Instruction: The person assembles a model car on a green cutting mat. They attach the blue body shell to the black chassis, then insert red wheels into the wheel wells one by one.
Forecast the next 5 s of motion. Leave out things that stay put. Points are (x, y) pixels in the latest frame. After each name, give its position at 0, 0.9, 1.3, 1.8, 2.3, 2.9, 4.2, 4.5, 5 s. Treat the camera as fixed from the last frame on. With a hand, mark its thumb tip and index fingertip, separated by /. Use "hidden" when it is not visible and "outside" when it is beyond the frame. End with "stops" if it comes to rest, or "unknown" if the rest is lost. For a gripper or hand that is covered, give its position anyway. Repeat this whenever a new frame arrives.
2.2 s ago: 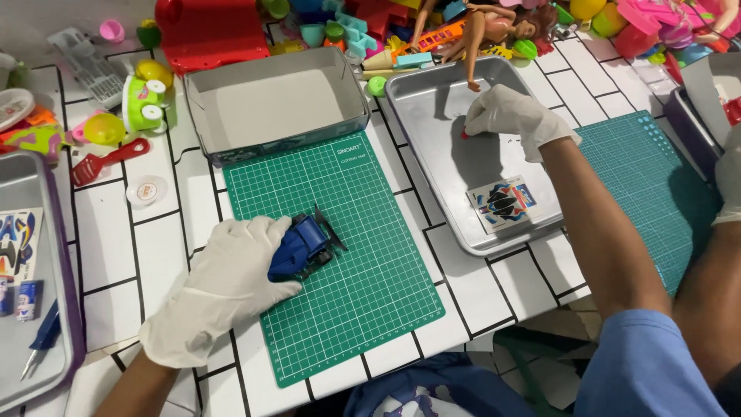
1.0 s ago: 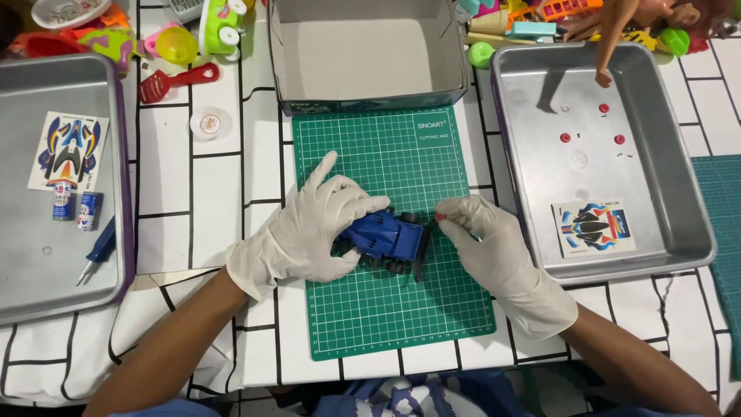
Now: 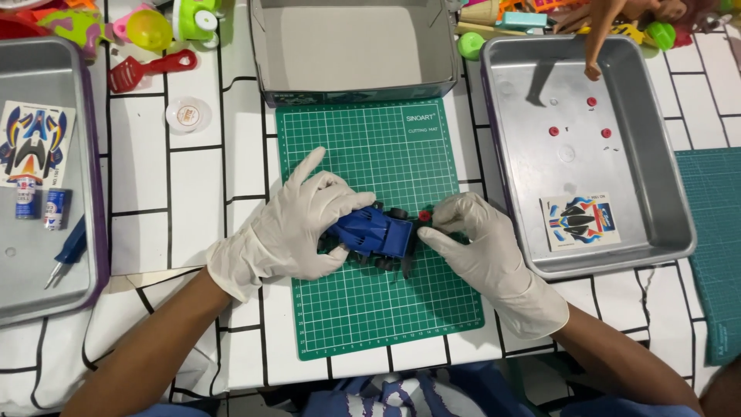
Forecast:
small red wheel: (425, 215) (422, 218) (422, 218) (422, 218) (422, 218) (422, 218) (422, 218) (422, 218) (426, 235)
small red wheel: (606, 133) (606, 133) (606, 133) (606, 133) (609, 138) hidden hidden (408, 277) (395, 293)
small red wheel: (553, 131) (553, 131) (553, 131) (553, 131) (553, 131) (553, 131) (553, 131) (553, 131) (508, 152)
colorful sticker sheet: (580, 220) (580, 225) (467, 61) (391, 57) stops
left hand: (344, 245)/(373, 197) (344, 247)/(375, 201) (342, 254)/(369, 203) (339, 251)/(369, 205) (341, 251)/(373, 206) (344, 249)/(370, 205) (345, 245)/(368, 199) (345, 248)/(370, 201) (345, 247)/(377, 223)
right hand: (422, 232)/(441, 228) (593, 211)/(584, 189) (504, 47)/(485, 38) (585, 58)/(567, 58) (617, 139)/(609, 132) (581, 141)/(578, 128) (416, 278)/(411, 272) (529, 195)/(532, 190) (561, 135)/(551, 128)

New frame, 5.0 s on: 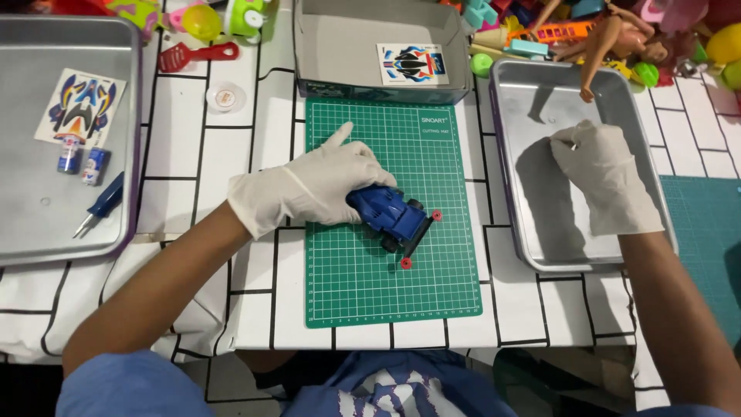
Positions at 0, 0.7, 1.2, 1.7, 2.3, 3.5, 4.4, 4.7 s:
blue model car: (386, 213) (407, 226) (412, 233) (398, 246) stops
small red wheel: (437, 215) (458, 257) (451, 282) (424, 313) stops
small red wheel: (406, 263) (409, 288) (392, 294) (360, 307) stops
small red wheel: (512, 153) (444, 171) (439, 173) (435, 194) (428, 201) (426, 197) stops
left hand: (363, 219)/(393, 201) (393, 203)/(381, 159) (426, 247)/(404, 182) (401, 267)/(407, 180) (398, 267)/(407, 186) stops
right hand: (560, 144)/(551, 139) (443, 178)/(440, 160) (434, 182)/(439, 161) (437, 202)/(434, 180) (435, 208)/(428, 191) (431, 205)/(425, 187) (435, 193)/(432, 185) (436, 199)/(436, 189)

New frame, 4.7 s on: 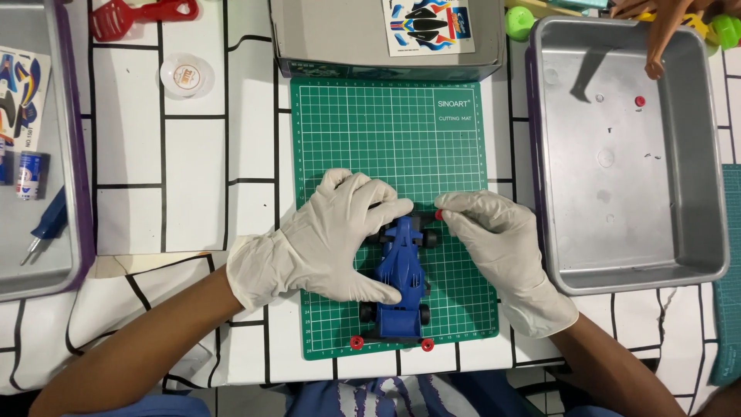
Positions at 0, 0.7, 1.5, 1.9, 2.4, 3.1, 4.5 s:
blue model car: (399, 276) (398, 276) (399, 275) (399, 276) (398, 281) (392, 303) (403, 229)
small red wheel: (357, 343) (357, 343) (357, 343) (357, 343) (357, 343) (357, 343) (324, 168)
small red wheel: (439, 214) (433, 216) (435, 217) (434, 217) (435, 219) (432, 244) (430, 267)
small red wheel: (639, 101) (639, 101) (639, 101) (639, 101) (639, 101) (626, 107) (623, 159)
left hand: (397, 305)/(411, 202) (395, 306)/(408, 201) (395, 306)/(411, 199) (395, 306)/(411, 200) (395, 308)/(410, 202) (424, 267)/(357, 289) (403, 252)/(413, 214)
right hand: (448, 217)/(448, 207) (438, 222)/(435, 208) (442, 224)/(442, 208) (435, 226)/(439, 213) (434, 227)/(440, 213) (628, 98)/(637, 99) (618, 171)/(627, 153)

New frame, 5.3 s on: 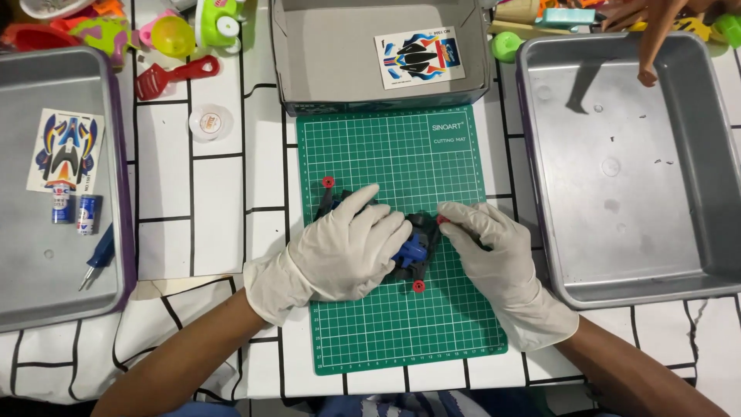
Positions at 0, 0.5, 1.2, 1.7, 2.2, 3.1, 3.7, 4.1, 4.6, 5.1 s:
blue model car: (399, 246) (395, 237) (394, 237) (397, 245) (394, 247) (381, 241) (379, 261) (389, 273) stops
small red wheel: (328, 182) (322, 183) (322, 183) (322, 183) (322, 183) (322, 183) (329, 194) (346, 199) stops
small red wheel: (418, 286) (416, 284) (416, 284) (416, 284) (416, 284) (416, 284) (405, 306) (407, 322) stops
small red wheel: (441, 219) (436, 221) (434, 220) (433, 221) (437, 229) (437, 229) (432, 249) (442, 265) stops
left hand: (397, 262)/(407, 224) (388, 247)/(397, 222) (393, 256)/(396, 218) (399, 268)/(398, 224) (384, 272)/(398, 227) (382, 260)/(380, 207) (375, 281)/(387, 232) (383, 292)/(403, 244) stops
right hand: (443, 226)/(443, 207) (436, 226)/(435, 209) (431, 229)/(449, 227) (434, 225)/(443, 229) (614, 222)/(602, 197) (697, 212)/(698, 195) (595, 218)/(605, 182) (455, 270)/(448, 244) (457, 258)/(469, 247) (448, 252)/(442, 251)

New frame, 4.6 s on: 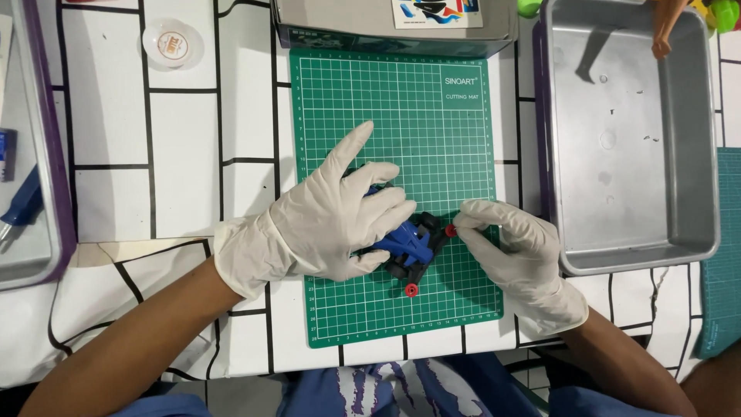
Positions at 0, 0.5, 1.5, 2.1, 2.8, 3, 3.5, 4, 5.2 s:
blue model car: (397, 239) (397, 240) (397, 240) (397, 240) (397, 241) (397, 241) (395, 242) (398, 237) (405, 209)
small red wheel: (411, 290) (411, 290) (411, 290) (411, 290) (411, 290) (411, 290) (411, 290) (411, 290) (428, 253)
small red wheel: (450, 231) (450, 231) (450, 231) (450, 231) (450, 231) (450, 231) (450, 231) (450, 231) (450, 188)
tiny metal screw: (453, 224) hidden hidden (451, 227) (450, 228) (451, 228) (452, 229) (453, 230) (451, 186)
left hand: (392, 255)/(413, 201) (392, 257)/(414, 204) (389, 256)/(413, 203) (390, 255)/(414, 203) (389, 255)/(416, 203) (391, 255)/(420, 203) (389, 258)/(412, 204) (389, 257)/(412, 202) (399, 223)/(406, 180)
right hand: (465, 224)/(501, 211) (458, 217)/(461, 215) (455, 230)/(459, 214) (463, 229)/(463, 208) (466, 225)/(459, 219) (457, 224)/(453, 216) (458, 226)/(456, 215) (515, 235)/(522, 207) (522, 222)/(533, 199)

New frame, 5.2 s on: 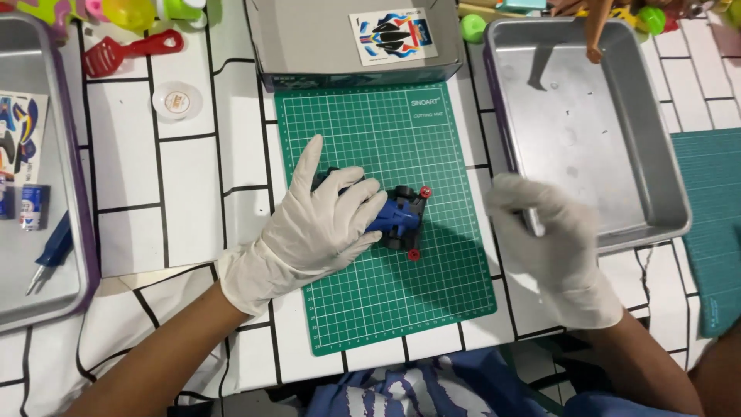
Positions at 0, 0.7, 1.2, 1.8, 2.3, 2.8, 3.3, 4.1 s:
left hand: (383, 229)/(384, 190) (379, 201)/(372, 188) (380, 197)/(370, 187) (367, 192)/(375, 187) stops
right hand: (492, 214)/(495, 190) (420, 245)/(415, 231) (421, 249)/(416, 243) (418, 253)/(411, 233) (417, 257)/(409, 233) (417, 250)/(408, 237) (420, 247)/(403, 241) (424, 249)/(406, 239)

